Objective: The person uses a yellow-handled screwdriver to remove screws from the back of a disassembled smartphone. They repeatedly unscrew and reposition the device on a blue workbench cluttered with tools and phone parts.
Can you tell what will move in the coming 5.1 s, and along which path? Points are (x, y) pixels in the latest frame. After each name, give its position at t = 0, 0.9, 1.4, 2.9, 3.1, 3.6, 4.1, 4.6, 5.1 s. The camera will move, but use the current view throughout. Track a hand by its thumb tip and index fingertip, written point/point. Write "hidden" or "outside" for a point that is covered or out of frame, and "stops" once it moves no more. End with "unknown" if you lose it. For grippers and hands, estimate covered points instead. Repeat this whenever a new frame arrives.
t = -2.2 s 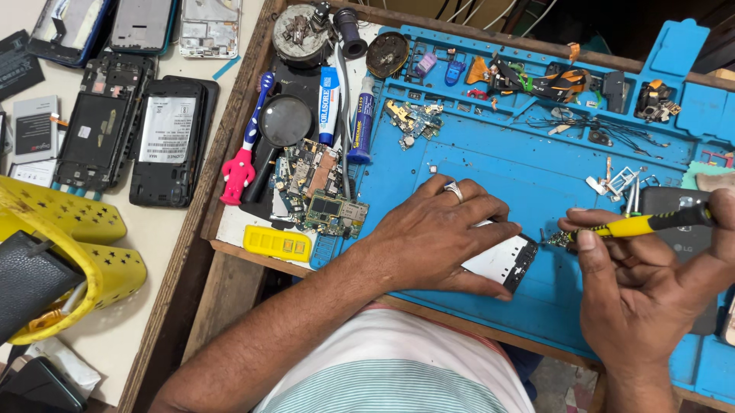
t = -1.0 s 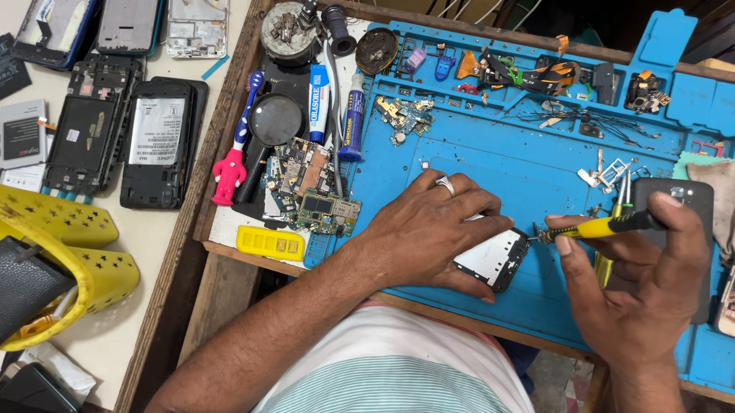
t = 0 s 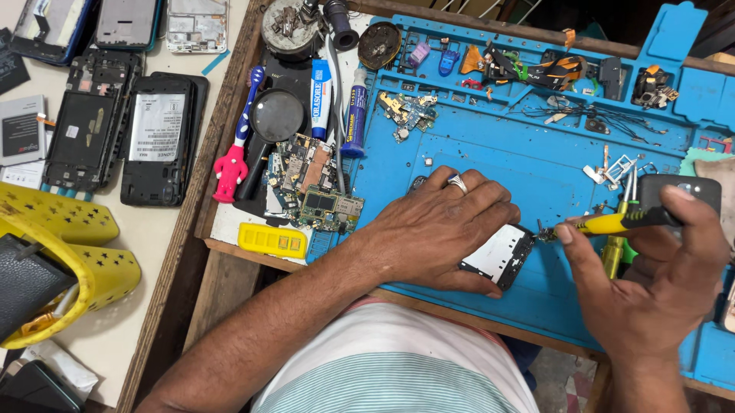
yellow and black screwdriver: (609, 224) (610, 224) (650, 221) (595, 243) (598, 237) (604, 235) (611, 231) (632, 243) (688, 311)
disassembled black smartphone with white plate: (494, 252) (496, 252) (496, 251) (495, 236) (495, 236) (496, 237) (497, 237) (516, 241) (577, 297)
left hand: (494, 303)/(511, 216) (493, 304)/(511, 217) (494, 301)/(513, 216) (503, 287)/(505, 205) (503, 290)/(505, 204) (502, 289)/(505, 204) (501, 288)/(507, 202) (521, 296)/(528, 207) (577, 347)/(586, 268)
right hand: (570, 234)/(669, 201) (558, 228)/(668, 204) (605, 235)/(686, 203) (555, 244)/(643, 225) (563, 247)/(656, 214) (562, 247)/(661, 210) (563, 245)/(669, 204) (592, 256)/(704, 216) (649, 300)/outside

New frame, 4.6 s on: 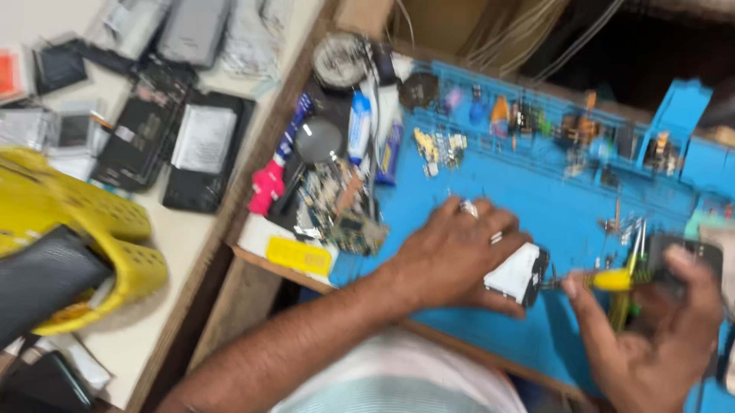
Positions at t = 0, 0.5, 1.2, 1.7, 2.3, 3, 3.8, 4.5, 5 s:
yellow and black screwdriver: (613, 280) (653, 345) (627, 291) (637, 287) (627, 286) (626, 285) (636, 289) stops
disassembled black smartphone with white plate: (512, 272) (563, 327) (530, 279) (536, 276) stops
left hand: (515, 323)/(523, 241) (563, 374)/(571, 301) (540, 328)/(544, 249) (547, 323)/(546, 244) (542, 321)/(544, 238) (542, 314)/(546, 234) (548, 319)/(549, 237) stops
right hand: (577, 289)/(673, 260) (619, 333)/(697, 315) (584, 298)/(675, 268) (589, 294)/(676, 266) (578, 290)/(668, 260) (593, 295)/(659, 259) (587, 291)/(678, 269) (593, 294)/(674, 268) (596, 290)/(676, 262)

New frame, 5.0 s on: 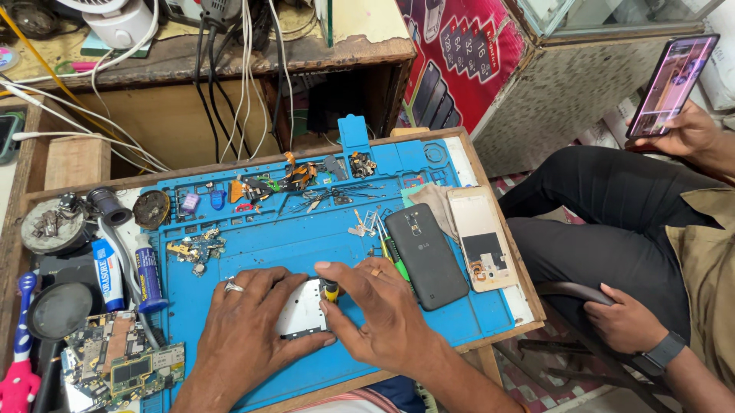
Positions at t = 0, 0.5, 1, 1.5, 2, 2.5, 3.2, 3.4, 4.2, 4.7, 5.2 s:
yellow and black screwdriver: (331, 290) (326, 292) (329, 290) (332, 290) (335, 288) (336, 283) (338, 290) (336, 291) (352, 266) (367, 263) (370, 269)
left hand: (328, 341)/(299, 278) (327, 339)/(298, 276) (327, 340)/(297, 277) (326, 341)/(297, 276) (327, 342)/(297, 277) (327, 342)/(297, 279) (324, 343)/(296, 280) (324, 342)/(295, 279) (304, 352)/(285, 281) (307, 340)/(283, 273) (313, 336)/(291, 270)
right hand: (324, 306)/(327, 264) (325, 309)/(319, 267) (323, 312)/(325, 267) (322, 310)/(326, 267) (322, 309)/(328, 263) (325, 303)/(333, 256) (326, 310)/(334, 268) (325, 309)/(333, 269) (341, 289)/(361, 229) (356, 284)/(380, 227) (365, 293)/(382, 244)

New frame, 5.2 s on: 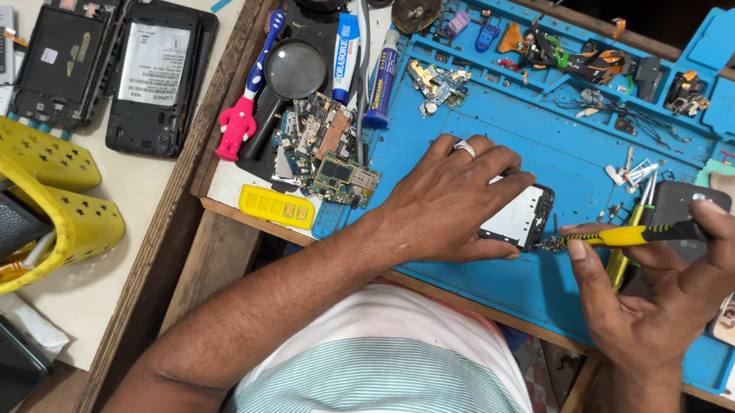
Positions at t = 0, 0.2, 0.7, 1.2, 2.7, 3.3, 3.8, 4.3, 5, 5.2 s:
yellow and black screwdriver: (625, 235) (604, 247) (617, 234) (619, 236) (618, 237) (614, 240) (624, 239) (610, 238) (615, 237) (607, 245)
right hand: (585, 253)/(687, 223) (568, 253)/(671, 233) (570, 235)/(674, 209) (565, 239)/(677, 212) (568, 243)/(676, 214) (567, 247)/(666, 219) (586, 246)/(689, 222) (569, 243)/(671, 219) (563, 253)/(662, 224) (560, 248)/(663, 227)

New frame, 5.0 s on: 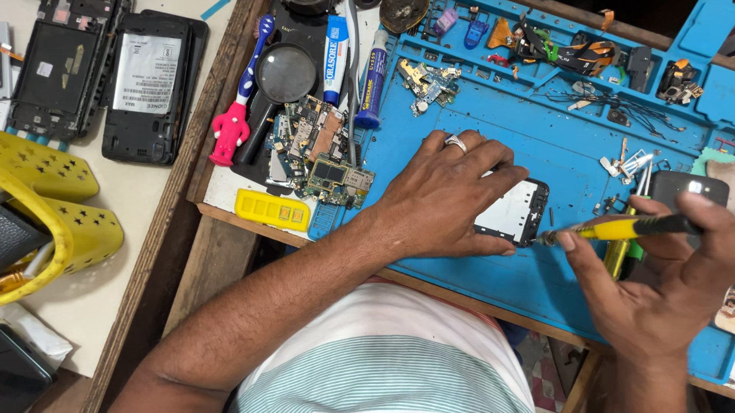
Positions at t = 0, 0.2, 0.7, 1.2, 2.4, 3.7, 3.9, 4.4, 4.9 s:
right hand: (565, 246)/(666, 215) (563, 241)/(667, 218) (566, 239)/(676, 218) (574, 238)/(679, 210) (564, 239)/(670, 216) (582, 238)/(688, 201) (580, 239)/(684, 201) (577, 240)/(681, 207) (571, 247)/(671, 214)

